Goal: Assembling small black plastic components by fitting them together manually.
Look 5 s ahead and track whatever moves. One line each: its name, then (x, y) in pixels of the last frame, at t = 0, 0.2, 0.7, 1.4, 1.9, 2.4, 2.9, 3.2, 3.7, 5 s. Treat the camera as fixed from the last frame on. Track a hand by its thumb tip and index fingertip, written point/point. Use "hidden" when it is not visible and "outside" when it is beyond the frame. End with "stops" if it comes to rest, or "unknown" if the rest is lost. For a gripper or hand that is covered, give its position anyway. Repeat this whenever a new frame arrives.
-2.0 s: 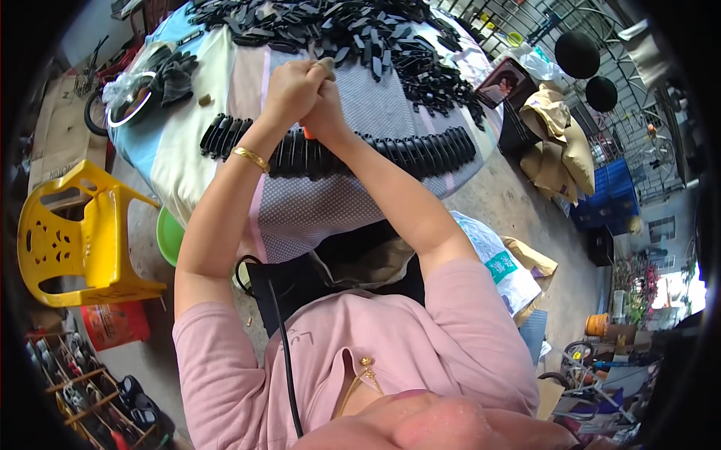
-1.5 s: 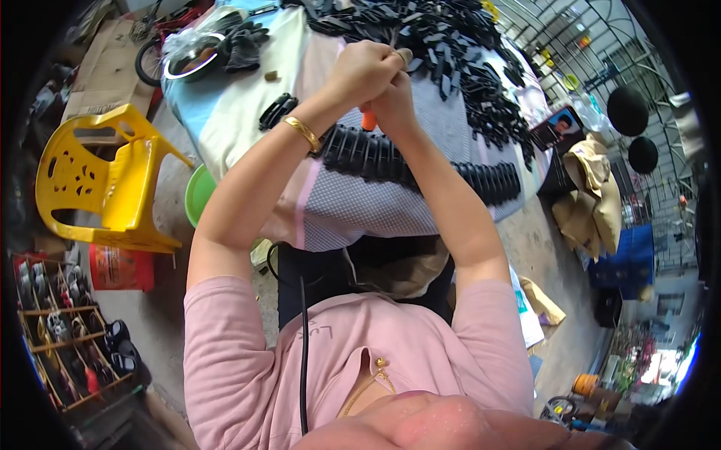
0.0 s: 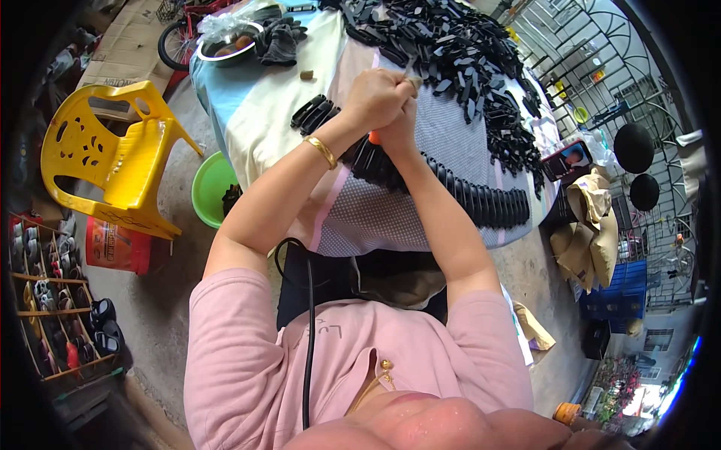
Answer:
orange-handled screwdriver: (375, 136) (362, 130) (359, 128) (340, 113) (333, 106) (332, 108) (323, 100) (310, 93) (349, 45) (396, 109)
row of assembled black plastic parts: (484, 205) (484, 205) (484, 205) (484, 205) (484, 205) (484, 205) (484, 205) (484, 205) (484, 205) (484, 255)
left hand: (410, 80)/(407, 89) (391, 72)/(387, 83) (394, 69)/(385, 84) (373, 56)/(370, 66) (365, 51)/(363, 66) (355, 52)/(355, 64) (358, 48)/(356, 58) (341, 41)/(337, 51) (307, 40)/(308, 27) (434, 273)/(470, 245)
right hand: (384, 105)/(383, 94) (357, 84)/(355, 91) (360, 78)/(355, 90) (336, 65)/(337, 71) (332, 54)/(329, 69) (325, 57)/(322, 69) (329, 52)/(326, 62) (314, 39)/(312, 50) (330, 56)/(339, 58) (468, 255)/(490, 239)

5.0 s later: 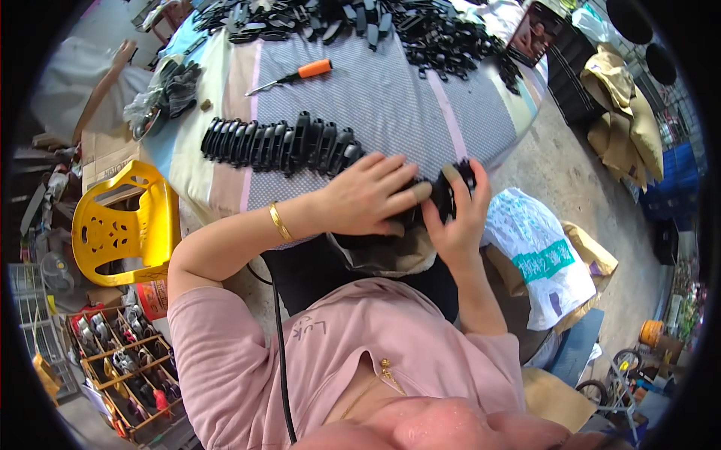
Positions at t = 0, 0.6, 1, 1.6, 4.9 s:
row of assembled black plastic parts: (442, 196) (411, 219) hidden hidden hidden
row of assembled black plastic parts: (284, 145) (284, 145) (311, 141) (305, 141) hidden
pile of black plastic shells: (338, 17) (338, 17) (338, 17) (338, 17) outside
left hand: (393, 233)/(423, 188) (385, 257)/(410, 231) (253, 145)/(227, 116) (271, 132)/(262, 118) (252, 16)/(238, 19)
right hand: (429, 199)/(450, 170) (409, 219)/(419, 191) (333, 201)/(327, 143) (310, 189)/(304, 143) outside

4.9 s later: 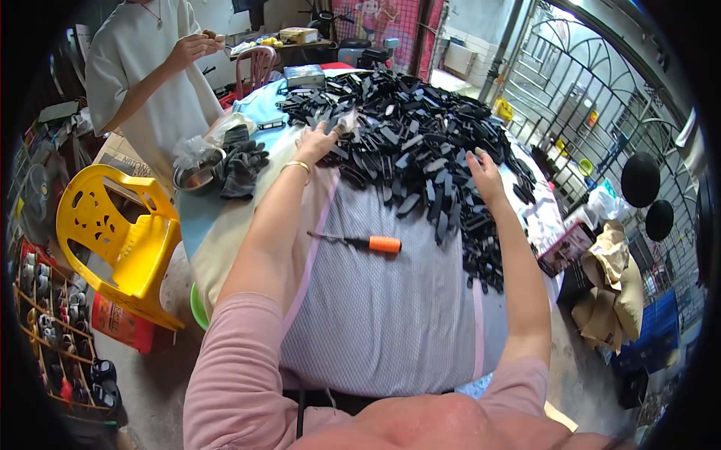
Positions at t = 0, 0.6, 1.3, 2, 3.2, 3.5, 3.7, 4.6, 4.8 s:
pile of black plastic shells: (406, 137) (399, 134) (412, 170) (418, 176) stops
black plastic shell: hidden hidden hidden (397, 244) (412, 287) (411, 287) (414, 287) (428, 288) (416, 321)
left hand: (337, 134)/(322, 126) (403, 149)/(394, 141) (393, 193)/(386, 174) (394, 254)/(398, 233) (407, 268)/(416, 258) (409, 272)/(419, 260) (410, 273)/(421, 260) (412, 264)/(419, 247) (390, 248)/(394, 235)
right hand: (469, 159)/(474, 157) (423, 157)/(436, 157) (414, 193)/(429, 173) (475, 238)/(475, 234) (422, 274)/(430, 261) (425, 273)/(430, 266) (430, 273)/(432, 266) (425, 303)/(434, 276) (410, 327)/(422, 298)

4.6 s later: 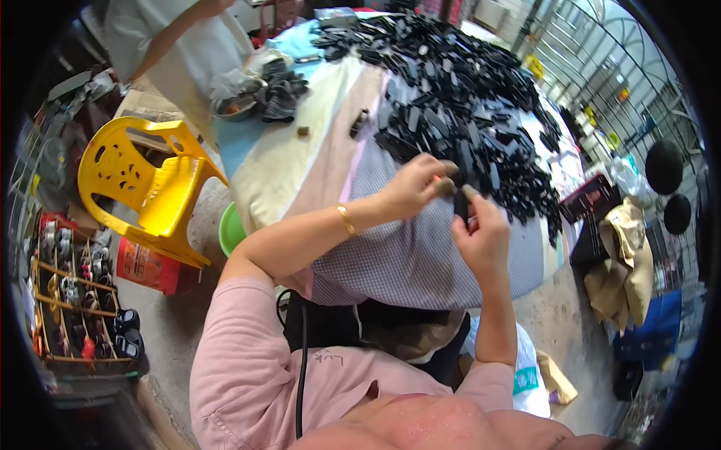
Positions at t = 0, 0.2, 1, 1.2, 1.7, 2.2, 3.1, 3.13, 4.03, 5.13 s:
black plastic shell: (462, 205) (448, 238) (446, 246) stops
black plastic shell: hidden hidden hidden hidden (440, 162) (440, 168) (444, 182) (442, 181) (436, 195) (430, 241)
left hand: (448, 182)/(454, 168) (427, 167)/(431, 155) (423, 175)/(441, 168) (433, 185)/(449, 172) (441, 167)/(444, 150) (436, 175)/(445, 158) (438, 170)/(447, 156) (437, 171)/(446, 156) (439, 187)/(446, 178) (425, 240)/(440, 225)
right hand: (458, 220)/(467, 194) (442, 243)/(455, 216) (493, 195)/(499, 190) (494, 190)/(499, 186) (478, 162)/(479, 152) (466, 166)/(466, 152) (457, 175)/(460, 170) (456, 175)/(460, 170) (465, 171)/(466, 158) (509, 193)/(510, 185)

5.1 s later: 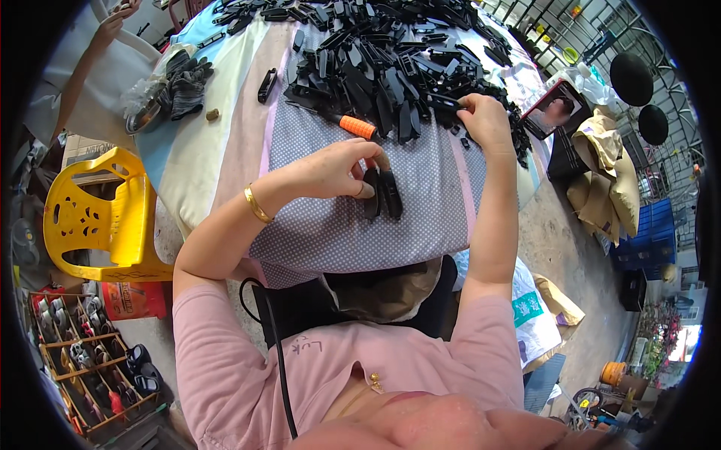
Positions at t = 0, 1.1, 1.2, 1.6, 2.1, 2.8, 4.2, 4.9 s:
black plastic shell: hidden hidden hidden (366, 116) (371, 125) (374, 130) (410, 196) (410, 196)
left hand: (366, 192)/(381, 170) (385, 190)/(394, 152) (382, 161)/(384, 125) (364, 114)/(376, 104) (374, 137)/(371, 117) (369, 125)/(382, 103) (308, 101)/(311, 95) (343, 96)/(365, 94)
right hand: (460, 117)/(459, 108) (455, 101)/(459, 97) (448, 98)/(453, 95) (389, 121)/(389, 110) (390, 123)/(393, 116) (395, 121)/(396, 112) (461, 143)/(467, 142) (373, 110)/(374, 101)

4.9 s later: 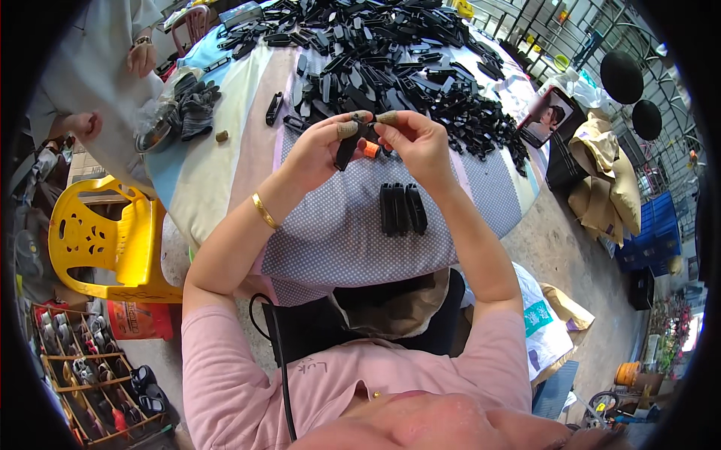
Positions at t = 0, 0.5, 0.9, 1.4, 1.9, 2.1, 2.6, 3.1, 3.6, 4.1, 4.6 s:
black plastic shell: (348, 144) (358, 119) (374, 140) (372, 147) (390, 130) (447, 177) (427, 206) stops
black plastic shell: hidden hidden hidden hidden hidden hidden hidden (351, 105) (381, 129) (386, 139) (436, 146)
left hand: (347, 116)/(367, 114) (334, 96)/(367, 108) (375, 143)/(379, 126) (377, 144)/(385, 133) (366, 128)/(380, 117) (360, 141)/(366, 122) (345, 119)/(368, 95) (350, 109)/(353, 99) (369, 115)/(390, 111) (382, 127)/(392, 115) (370, 118)/(378, 101)
right hand: (377, 128)/(377, 119) (387, 128)/(389, 123) (390, 129)/(393, 121) (386, 137)/(383, 125) (396, 145)/(402, 121) (445, 185)/(448, 160) (463, 145)/(464, 136) (446, 128)/(450, 121) (406, 122)/(408, 110) (399, 131)/(404, 120) (437, 147)/(442, 122)

